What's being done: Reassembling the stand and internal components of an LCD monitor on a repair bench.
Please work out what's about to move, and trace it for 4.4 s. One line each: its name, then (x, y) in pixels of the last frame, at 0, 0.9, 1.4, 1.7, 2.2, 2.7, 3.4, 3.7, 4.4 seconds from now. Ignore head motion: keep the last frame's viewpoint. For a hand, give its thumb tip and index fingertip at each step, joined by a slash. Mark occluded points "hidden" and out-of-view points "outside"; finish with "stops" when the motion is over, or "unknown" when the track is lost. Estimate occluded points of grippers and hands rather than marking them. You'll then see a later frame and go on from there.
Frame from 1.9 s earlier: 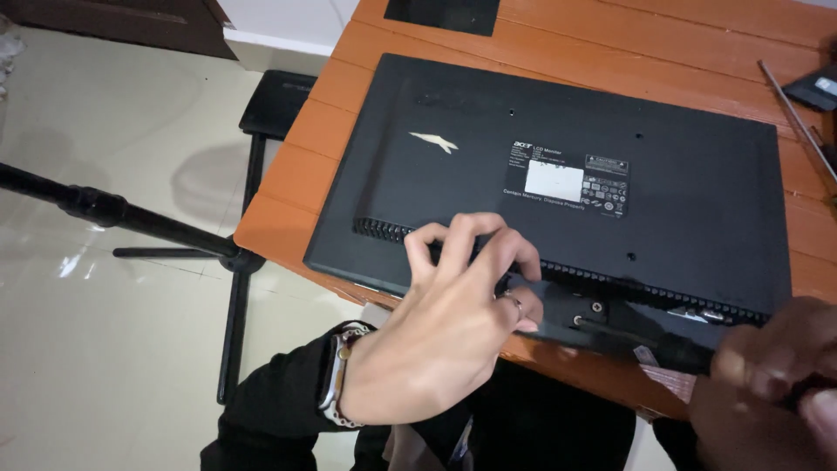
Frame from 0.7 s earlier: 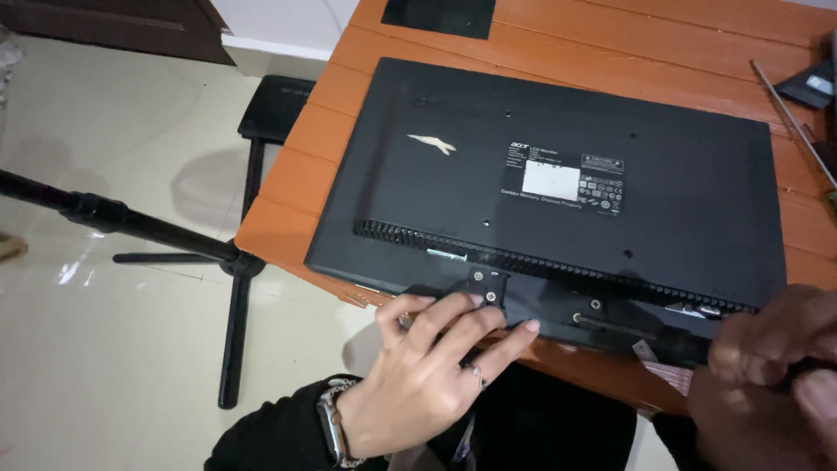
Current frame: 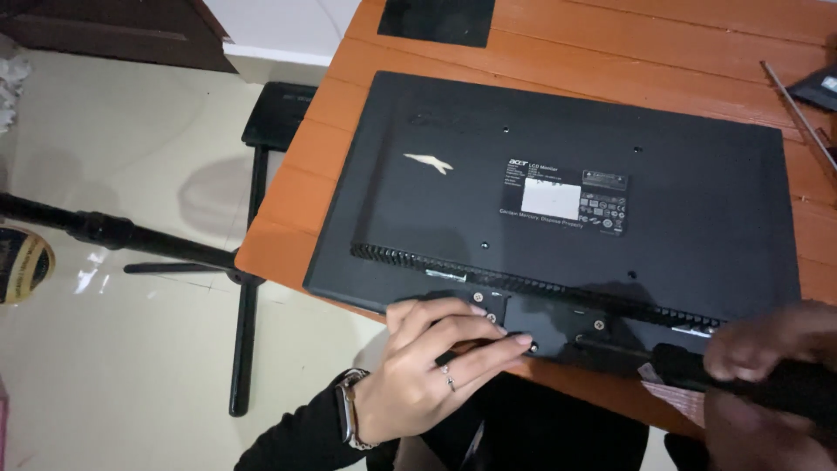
black-handled screwdriver: (713, 370) (690, 367) (649, 353) (632, 355) (625, 361) (597, 348) (572, 363) (590, 345) (583, 333)
left hand: (519, 350)/(525, 340) (521, 353)/(519, 342) (519, 352)/(513, 342) (513, 351)/(515, 343) (517, 367)/(522, 337) (543, 355)/(545, 340) (549, 374)/(550, 324) (545, 340)/(547, 338) (536, 333)/(557, 346)
right hand: (809, 347)/(740, 360) (680, 361)/(696, 322) (640, 344)/(661, 318) (606, 353)/(600, 323) (579, 374)/(583, 323) (551, 387)/(577, 330) (594, 384)/(557, 329) (555, 376)/(577, 313) (614, 343)/(622, 300)

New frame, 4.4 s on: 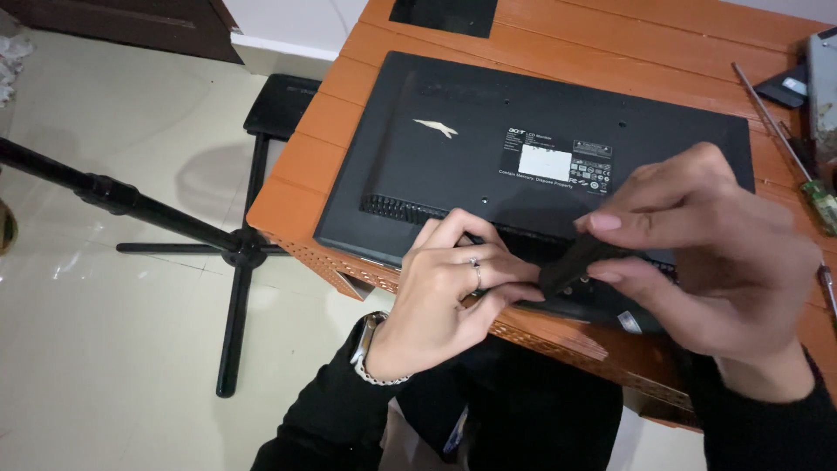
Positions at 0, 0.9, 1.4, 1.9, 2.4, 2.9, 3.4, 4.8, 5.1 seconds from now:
black-handled screwdriver: (569, 263) (578, 274) (573, 267) (593, 277) (607, 271) hidden hidden (573, 269) (562, 269)
left hand: (527, 277)/(545, 289) (538, 291)/(539, 288) (552, 287)/(535, 280) (539, 294)/(531, 292) (535, 293)/(531, 286) (516, 282)/(520, 289) (483, 280)/(508, 292) (533, 281)/(544, 285) (522, 276)/(541, 294)
right hand: (595, 271)/(603, 231) (581, 272)/(586, 251) (539, 300)/(571, 252) (636, 286)/(558, 259) (649, 289)/(567, 241) (625, 291)/(568, 282) (576, 303)/(570, 274) (570, 288)/(592, 233) (570, 283)/(573, 243)

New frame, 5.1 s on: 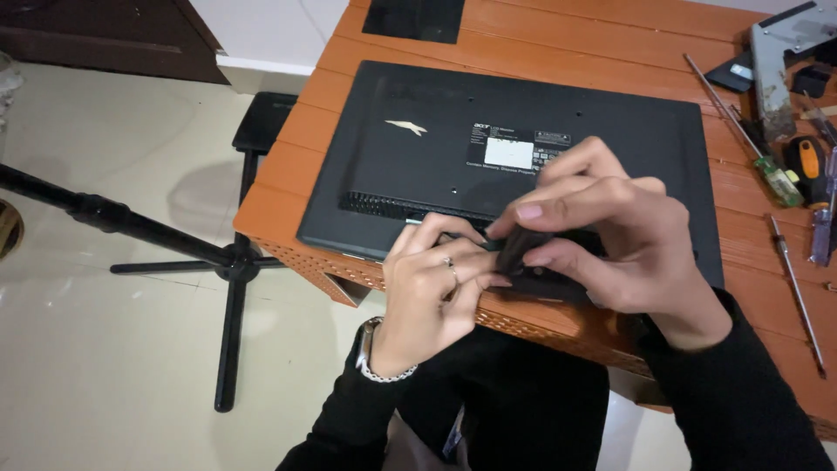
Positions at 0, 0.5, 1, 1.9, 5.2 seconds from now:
black-handled screwdriver: (518, 246) (522, 240) (516, 239) (532, 238) (747, 304)
left hand: (492, 262)/(511, 278) (465, 267)/(494, 284) (506, 266)/(501, 273) (509, 267)/(512, 271) (667, 267)/(677, 255)
right hand: (528, 259)/(525, 221) (511, 261)/(536, 210) (525, 248)/(526, 202) (527, 254)/(549, 204) unknown

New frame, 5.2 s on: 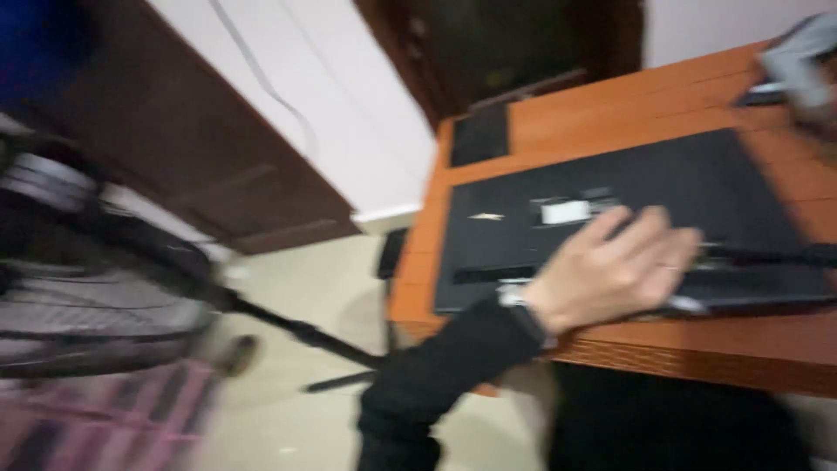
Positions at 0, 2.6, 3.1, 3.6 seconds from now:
black-handled screwdriver: (758, 255) (714, 248) (681, 213) (712, 204)
left hand: (680, 246)/(687, 237) (657, 243)/(664, 232) (647, 216)/(640, 208) (671, 181)/(670, 179)

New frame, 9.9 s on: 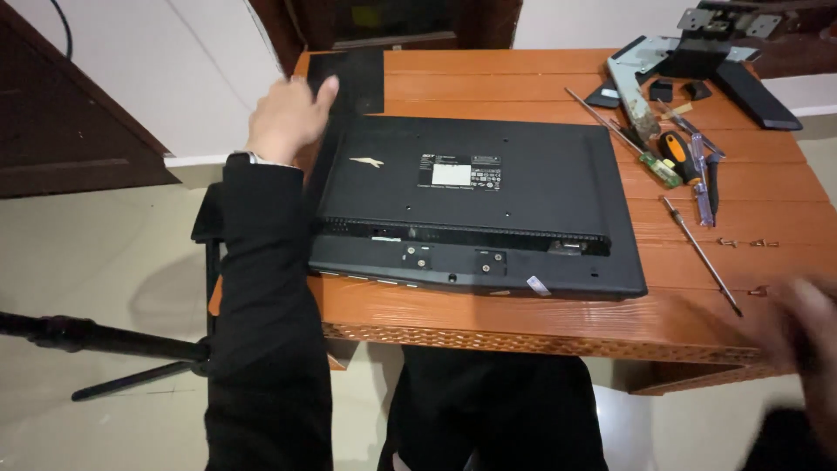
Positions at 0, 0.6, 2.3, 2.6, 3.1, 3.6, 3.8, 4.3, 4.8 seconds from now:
black-handled screwdriver: (667, 381) (622, 140) hidden hidden hidden hidden hidden hidden (629, 88)
black Acer LCD monitor: (464, 200) (483, 198) (484, 71) (477, 76) (496, 67) (499, 67) (498, 80) (477, 140) (492, 158)
left hand: (336, 80)/(308, 100) (350, 96)/(327, 130) (259, 26)/outside (264, 15)/(231, 13) (307, 2)/outside outside outside (331, 70)/(309, 94) (352, 88)/(317, 94)
right hand: (758, 257)/(754, 248) (593, 142)/(610, 107) (688, 61)/(681, 46) (667, 24)/outside (678, 16)/outside (668, 26)/(692, 5) (666, 27)/(674, 28) (593, 80)/(605, 30) (600, 104)/(609, 72)

